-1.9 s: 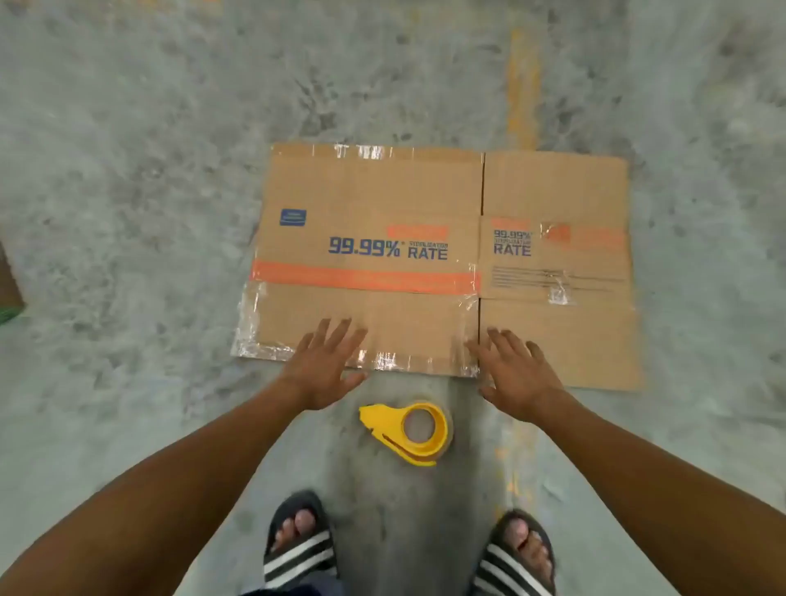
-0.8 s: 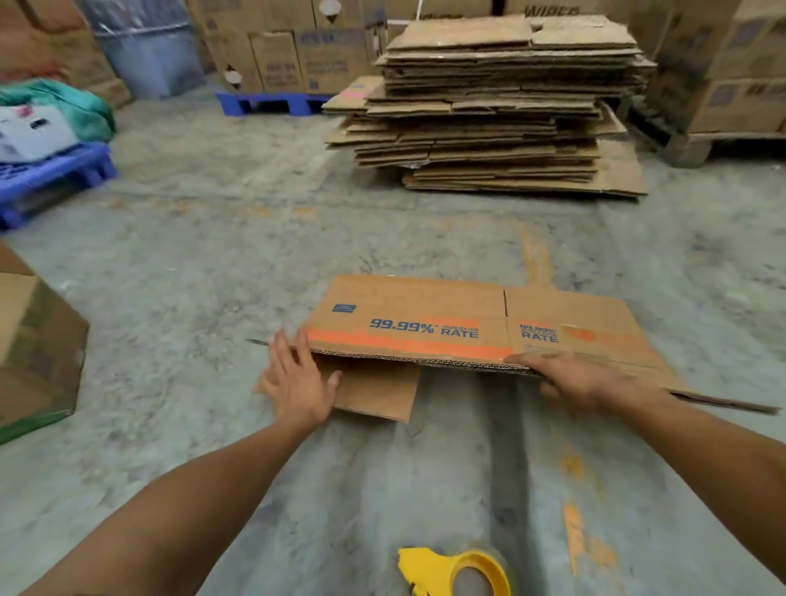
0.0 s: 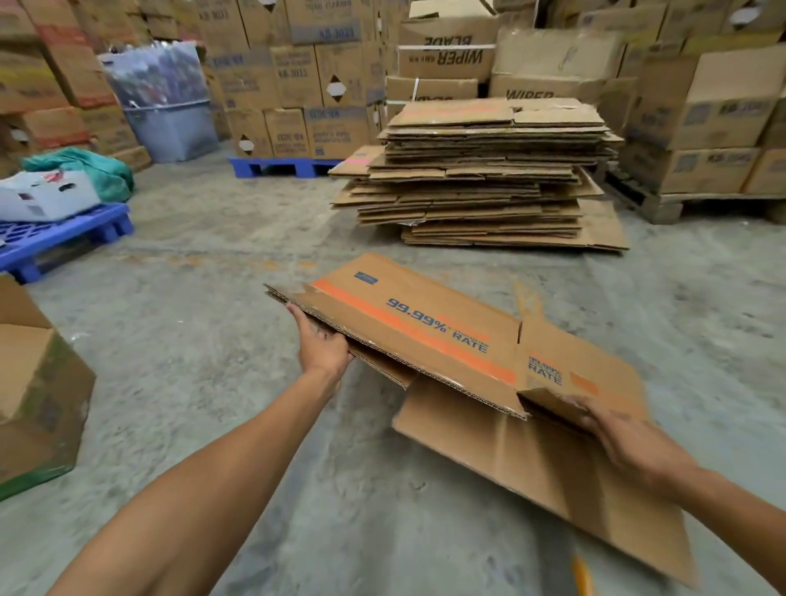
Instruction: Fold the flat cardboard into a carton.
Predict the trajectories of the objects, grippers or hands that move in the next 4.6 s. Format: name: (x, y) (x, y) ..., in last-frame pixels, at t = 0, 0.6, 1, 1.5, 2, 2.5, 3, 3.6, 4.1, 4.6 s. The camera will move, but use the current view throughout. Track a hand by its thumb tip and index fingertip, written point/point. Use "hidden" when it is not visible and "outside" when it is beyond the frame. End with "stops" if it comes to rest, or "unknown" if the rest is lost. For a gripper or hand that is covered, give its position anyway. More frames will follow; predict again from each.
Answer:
brown cardboard carton with orange stripe: (485, 381) (502, 297) (486, 301) (466, 333) (471, 347) (470, 366) (483, 363) (479, 352) stops
left hand: (340, 340)/(288, 306) (334, 255)/(305, 214) (317, 188)/(335, 163) (335, 219)/(340, 206) (394, 256)/(392, 242) (410, 343)/(405, 320) (407, 349)/(404, 320) (392, 363)/(435, 353) (382, 271)/(394, 245) (385, 304)/(392, 287)
right hand: (584, 418)/(566, 399) (629, 218)/(631, 232) (642, 171)/(653, 186) (627, 208)/(612, 198) (572, 245)/(559, 231) (542, 339)/(538, 329) (535, 209)/(532, 174) (514, 284)/(530, 294) (525, 238)/(549, 276) (576, 316)/(575, 297)

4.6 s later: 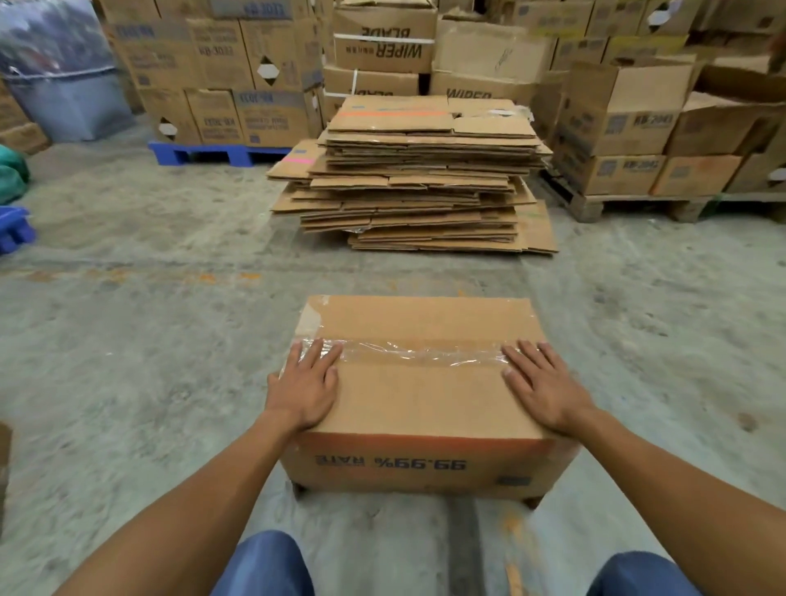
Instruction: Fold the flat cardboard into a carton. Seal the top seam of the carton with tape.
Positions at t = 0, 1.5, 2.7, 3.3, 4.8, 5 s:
brown cardboard carton with orange stripe: (427, 393) (433, 447) stops
yellow tape dispenser with clear tape: hidden outside outside outside (501, 434) (500, 441)
left hand: (332, 365)/(338, 341) (356, 392)/(361, 364) (357, 391)/(360, 366) (355, 394)/(361, 369) (442, 394)/(450, 418) (430, 411)/(445, 425)
right hand: (507, 369)/(506, 344) (397, 387)/(399, 360) outside outside (515, 375)/(470, 364) (516, 390)/(467, 370)

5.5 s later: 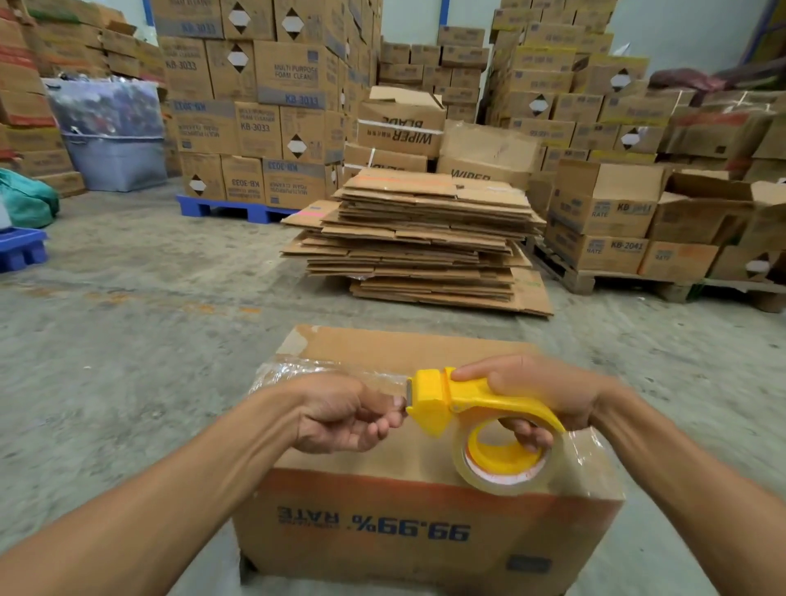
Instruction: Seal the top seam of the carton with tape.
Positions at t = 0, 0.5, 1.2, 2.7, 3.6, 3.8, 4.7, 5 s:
yellow tape dispenser with clear tape: (491, 428) (486, 403) (393, 352) (394, 358) (467, 366) (530, 372) (526, 373) (574, 378)
left hand: (403, 417)/(408, 418) (298, 371)/(303, 380) (251, 342)/(252, 353) (293, 367)/(284, 329) (332, 395)/(322, 358) (334, 396)/(321, 359) (463, 409)/(450, 371) (462, 410)/(449, 372)
right hand: (485, 379)/(444, 374) (469, 371)/(439, 364) (370, 338)/(355, 336) (367, 342)/(354, 341) (443, 359)/(418, 354) (508, 364)/(478, 359) (487, 369)/(467, 369) (545, 370)/(516, 366)

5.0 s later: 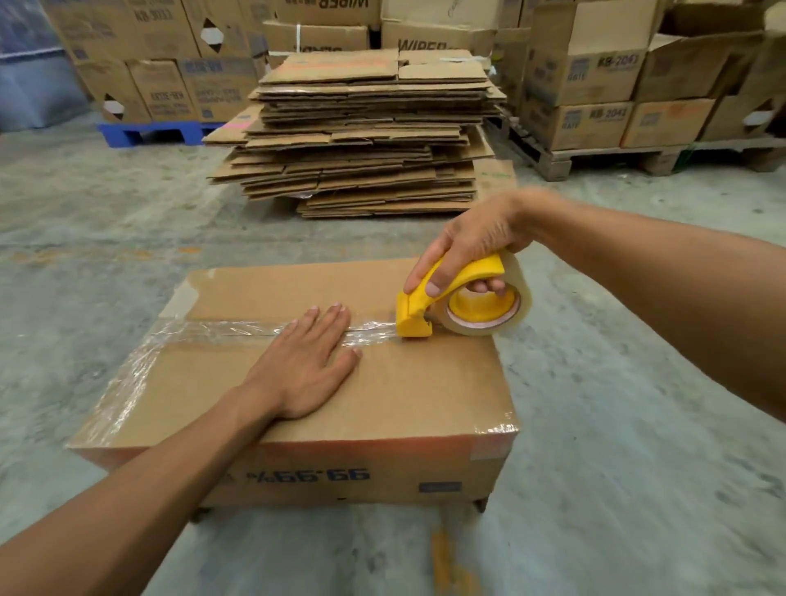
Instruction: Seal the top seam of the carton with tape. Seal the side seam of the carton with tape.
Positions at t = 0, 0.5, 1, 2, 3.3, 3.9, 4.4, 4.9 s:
yellow tape dispenser with clear tape: (467, 299) (609, 305) (571, 315) (622, 413) (424, 305) (445, 316) (413, 348) (467, 362)
left hand: (356, 346)/(349, 304) (364, 350)/(349, 305) (365, 346)/(350, 301) (517, 339)/(495, 343) (336, 230)/(369, 282) (372, 291)/(375, 294) (322, 310)/(324, 311) (266, 252)/(271, 257)
right hand: (435, 293)/(410, 290) (580, 299)/(544, 293) (538, 321)/(510, 309) (573, 401)/(563, 388) (430, 234)/(400, 228) (448, 253)/(416, 243) (410, 296)/(386, 279) (446, 308)/(428, 292)

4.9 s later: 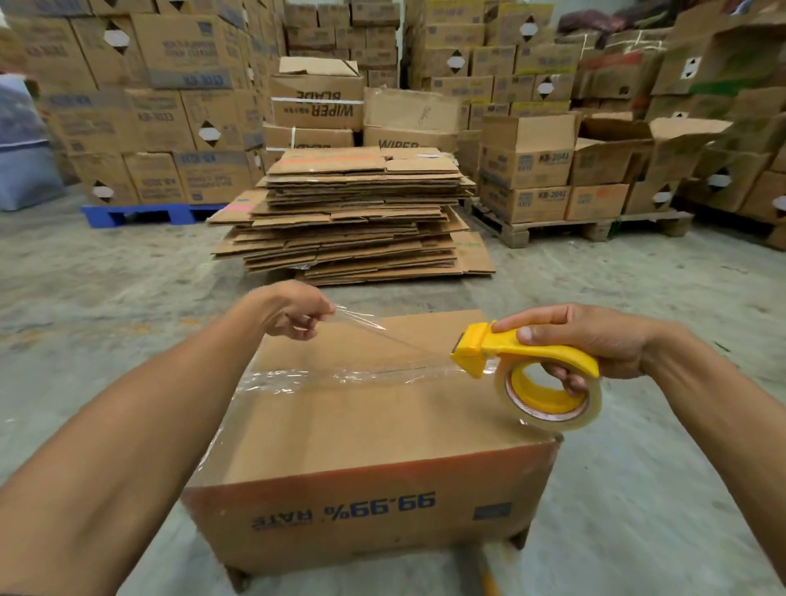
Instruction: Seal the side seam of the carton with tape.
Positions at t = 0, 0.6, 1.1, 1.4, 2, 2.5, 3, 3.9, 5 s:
yellow tape dispenser with clear tape: (533, 375) (544, 365) (527, 364) (526, 363) (524, 362) (522, 367) (523, 376) (610, 578) outside
left hand: (330, 310)/(334, 314) (465, 285)/(467, 291) (467, 297)/(468, 302) (467, 304)/(469, 307) (459, 268)/(466, 278) (480, 295)/(491, 295) (487, 338)/(512, 329) (543, 411)/(570, 384) (564, 447)/(569, 427)
right hand: (515, 335)/(490, 329) (521, 320)/(518, 318) (507, 323)/(505, 320) (504, 325)/(502, 322) (506, 326)/(504, 322) (505, 326)/(505, 321) (506, 330)/(500, 337) (595, 524)/(581, 503) outside

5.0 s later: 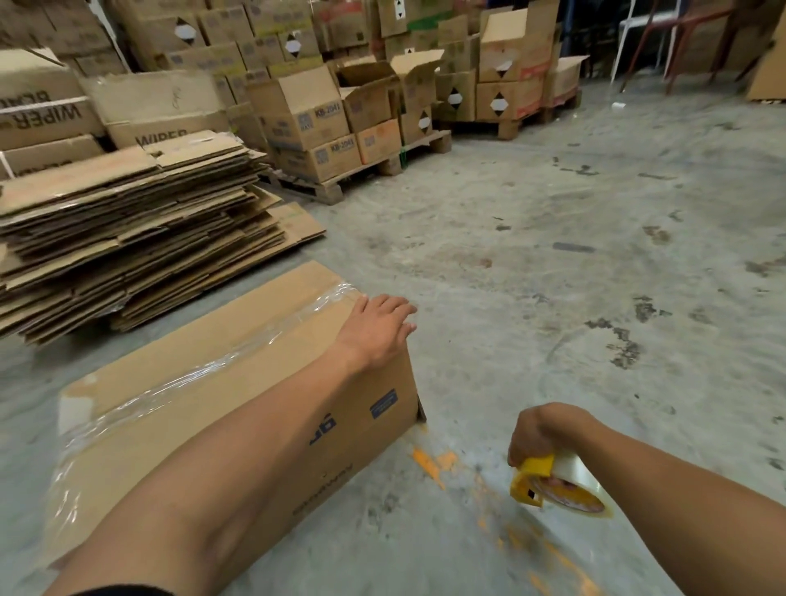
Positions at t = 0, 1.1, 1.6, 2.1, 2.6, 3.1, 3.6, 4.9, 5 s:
brown cardboard carton with orange stripe: (239, 418) (315, 376) (342, 362) stops
yellow tape dispenser with clear tape: (560, 484) (389, 489) (405, 432) (417, 406) (403, 422) (361, 396) (242, 395) (236, 397) (236, 394)
left hand: (413, 323)/(412, 309) (213, 472)/(197, 415) (288, 393)/(296, 370) (326, 383)/(343, 409) (325, 426)/(322, 423) (193, 354)/(203, 358) (168, 332)/(175, 339) (122, 317)/(180, 314) (131, 321)/(188, 320)
right hand: (508, 456)/(529, 447) (342, 476)/(335, 478) (378, 385)/(354, 389) (394, 357)/(364, 357) (376, 368)/(350, 373) (324, 352)/(305, 354) (195, 356)/(193, 358) (188, 362)/(188, 363) (190, 360)/(187, 362)

